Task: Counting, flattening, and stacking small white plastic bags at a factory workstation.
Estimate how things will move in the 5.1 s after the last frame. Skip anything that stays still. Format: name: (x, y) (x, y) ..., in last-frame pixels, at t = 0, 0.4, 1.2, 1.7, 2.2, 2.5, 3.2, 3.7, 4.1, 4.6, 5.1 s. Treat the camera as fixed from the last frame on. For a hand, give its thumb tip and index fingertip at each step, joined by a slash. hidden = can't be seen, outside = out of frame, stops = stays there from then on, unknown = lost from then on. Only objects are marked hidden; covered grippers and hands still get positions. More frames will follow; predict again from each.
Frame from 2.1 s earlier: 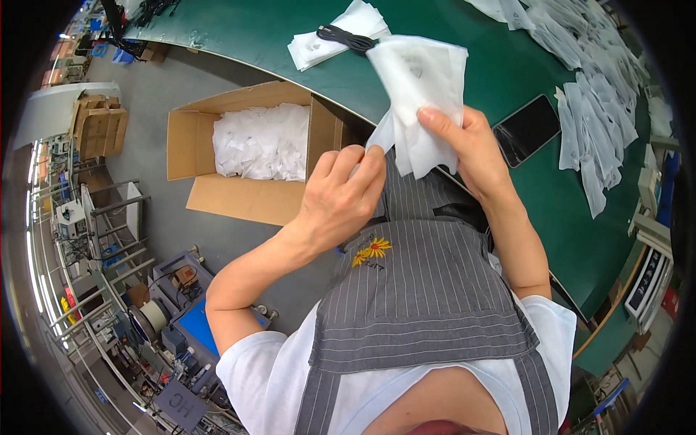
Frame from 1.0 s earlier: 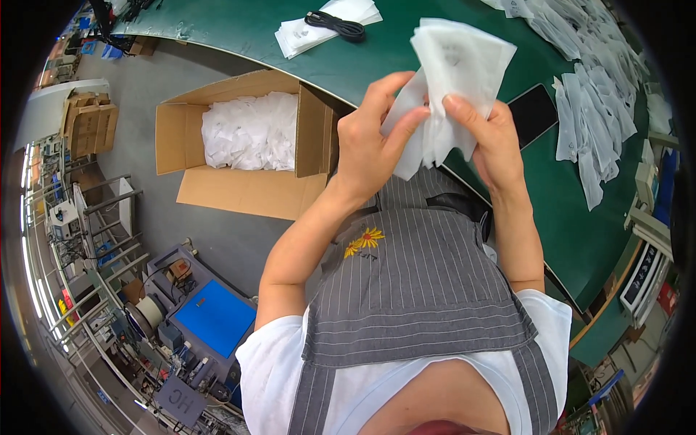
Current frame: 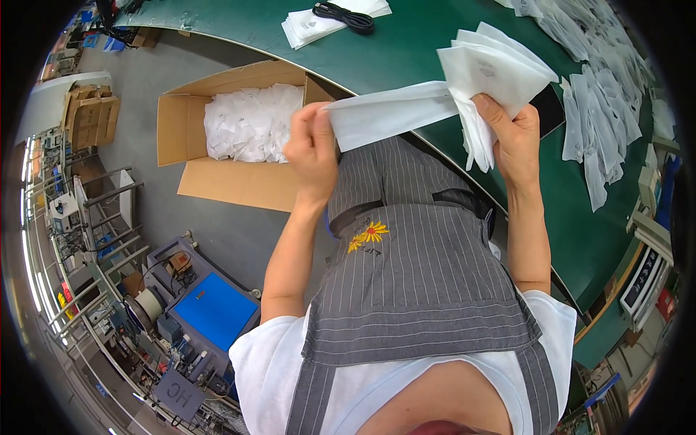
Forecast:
stack of white plastic bags: (489, 87) (453, 98) (387, 113) (403, 81) (397, 79) (416, 82) (360, 181) (388, 178) stops
small white plastic bag: (389, 113) (398, 145) hidden hidden hidden hidden hidden hidden hidden hidden hidden
small white plastic bag: hidden hidden hidden hidden hidden hidden (338, 125) (380, 121) (373, 119) stops
left hand: (318, 111)/(318, 104) (402, 111)/(406, 100) (366, 102)/(373, 87) (276, 104)/(275, 102) (317, 133)/(310, 127) (299, 131)/(298, 132) (322, 101)/(338, 108) (372, 130)/(358, 113) (364, 120)/(356, 110) (356, 116)/(349, 111) (363, 112)/(356, 108)
right hand: (477, 100)/(469, 89) (459, 107)/(449, 94) (402, 127)/(415, 68) (388, 110)/(392, 102) (385, 109)/(387, 99) (400, 108)/(404, 98) (399, 144)/(379, 134) (427, 147)/(415, 132) stops

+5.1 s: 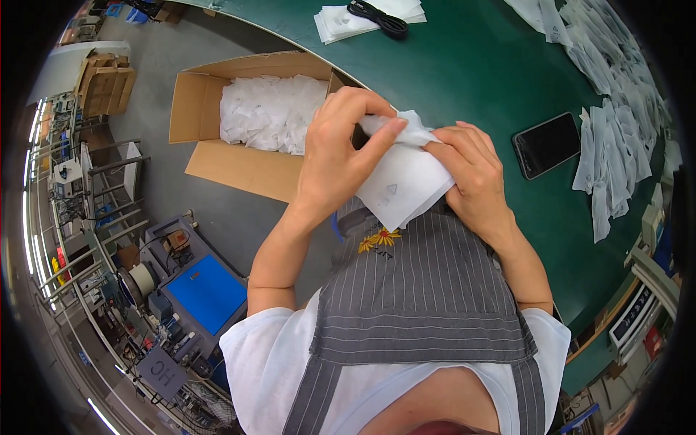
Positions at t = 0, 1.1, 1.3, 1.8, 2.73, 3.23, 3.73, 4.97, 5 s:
stack of white plastic bags: (405, 183) (425, 214) (427, 215) (457, 113) (423, 128) (401, 120) (403, 80) (475, 109) (484, 110)
small white plastic bag: (400, 127) (408, 128) (410, 125) (401, 160) hidden hidden hidden hidden hidden
small white plastic bag: hidden hidden hidden hidden hidden hidden hidden (371, 94) (389, 90)
left hand: (391, 117)/(385, 113) (363, 90)/(363, 79) (386, 105)/(386, 98) (412, 117)/(414, 115) (340, 80)/(406, 73) (396, 109)/(392, 92) (296, 102)/(301, 104) (313, 94)/(311, 98) (305, 91)/(305, 89)
right hand: (443, 160)/(433, 146) (442, 190)/(434, 176) (443, 188)/(434, 175) (445, 135)/(433, 119) (426, 148)/(417, 143) (423, 163)/(456, 68) (394, 105)/(396, 107) (447, 130)/(440, 111) (456, 130)/(448, 112)

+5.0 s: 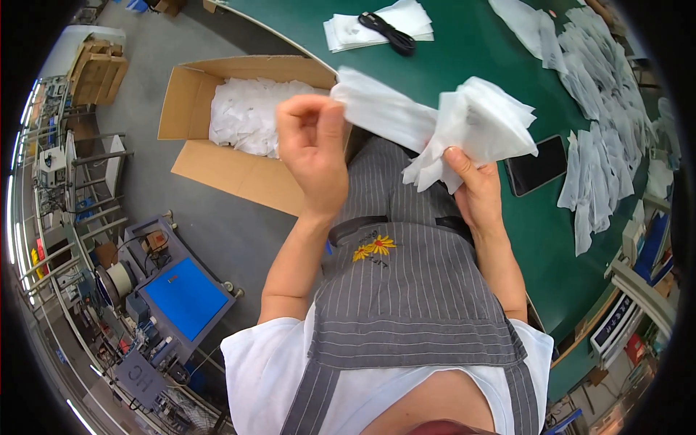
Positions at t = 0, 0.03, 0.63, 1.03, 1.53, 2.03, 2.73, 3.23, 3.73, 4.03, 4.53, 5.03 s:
stack of white plastic bags: (476, 130) (485, 132) (521, 131) (515, 125) (501, 124) (463, 143) (399, 129) (382, 129) (437, 150) (449, 111) (408, 105) (441, 93)
small white plastic bag: (383, 109) (396, 106) (463, 145) (459, 145) (439, 153) (405, 104) hidden hidden hidden hidden hidden hidden
small white plastic bag: hidden hidden hidden hidden hidden hidden hidden hidden hidden hidden (288, 108) (383, 137)
left hand: (330, 103)/(326, 107) (324, 99)/(322, 97) (452, 144)/(450, 132) (449, 139)/(444, 132) (415, 106)/(413, 100) (381, 86)/(398, 86) (364, 92)/(387, 73) (348, 100)/(369, 82) (283, 89)/(293, 77) (332, 148)/(335, 145) (286, 116)/(280, 122) (361, 131)/(356, 109)
right hand: (450, 149)/(443, 129) (458, 149)/(450, 131) (501, 146)/(490, 117) (487, 143)/(481, 119) (480, 143)/(473, 127) (454, 162)/(450, 140) (426, 167)/(417, 161) (385, 154)/(403, 90) (431, 155)/(432, 147) (436, 119)/(440, 107) (390, 120)/(390, 107) (431, 102)/(424, 96)

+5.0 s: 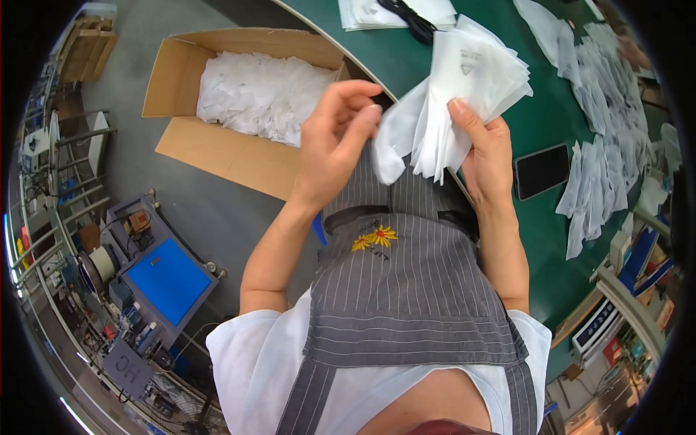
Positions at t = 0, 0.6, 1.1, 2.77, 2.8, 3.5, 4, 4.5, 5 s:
stack of white plastic bags: (465, 92) (496, 153) (499, 128) (492, 141) (499, 140) (515, 135) (449, 181) (470, 179) (442, 160)
small white plastic bag: (398, 130) (438, 125) (450, 163) (440, 156) (440, 151) (433, 151) (431, 123) (429, 122) hidden
left hand: (377, 122)/(374, 98) (425, 123)/(414, 107) (448, 146)/(453, 114) (445, 116)/(446, 112) (439, 113)/(441, 108) (432, 111)/(429, 118) (406, 83)/(423, 82) (435, 82)/(443, 79) (412, 79)/(455, 102)
right hand: (456, 101)/(445, 93) (495, 158)/(480, 136) (493, 145)/(483, 129) (480, 158)/(474, 140) (488, 156)/(482, 139) (499, 149)/(486, 126) (448, 193)/(443, 175) (472, 189)/(468, 172) (443, 172)/(433, 163)

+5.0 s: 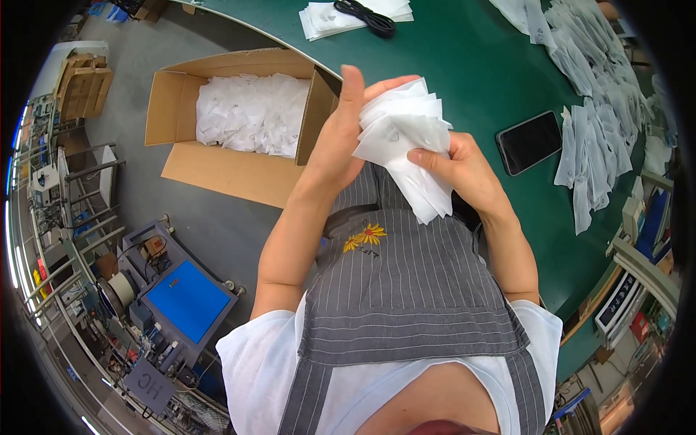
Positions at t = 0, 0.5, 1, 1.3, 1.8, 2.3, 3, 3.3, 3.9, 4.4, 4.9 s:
stack of white plastic bags: (408, 141) (402, 128) (367, 123) (401, 89) (414, 110) (391, 94) (485, 93) (497, 100) (495, 91) (481, 98) (470, 117)
small white plastic bag: hidden hidden hidden hidden (312, 158) (266, 84) (402, 130) (400, 138) (381, 115) (395, 121) (378, 98)
left hand: (352, 69)/(412, 84) (388, 129)/(403, 110) (300, 81)/(330, 69) (306, 139)/(309, 141) (299, 148)/(299, 147) (261, 121)/(252, 102) (346, 162)/(358, 145) (336, 155)/(350, 143) (331, 152)/(330, 120) (387, 93)/(389, 94) (361, 62)/(348, 67)
right hand: (413, 154)/(404, 148) (438, 169)/(450, 125) (386, 148)/(389, 128) (388, 104)/(391, 112) (401, 127)/(406, 121) (377, 106)/(365, 98) (473, 96)/(435, 75) (483, 108)/(444, 84) (474, 105)/(464, 78) (459, 117)/(453, 90) (437, 135)/(431, 103)

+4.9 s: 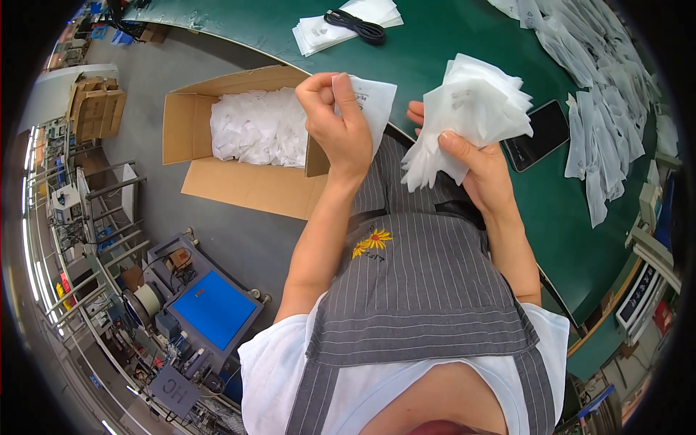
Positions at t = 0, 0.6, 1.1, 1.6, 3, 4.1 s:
stack of white plastic bags: (465, 117) (392, 126) (403, 119) (392, 103) (382, 120) (405, 102)
left hand: (351, 75)/(341, 80) (360, 103)/(363, 87) (356, 103)/(364, 90) (329, 152)/(330, 151) (336, 143)/(330, 87) (328, 157)/(331, 158)
right hand: (433, 140)/(426, 107) (394, 147)/(387, 145) (400, 160)/(411, 108) (375, 115)/(391, 107) (387, 137)/(373, 117) (390, 107)/(402, 103)

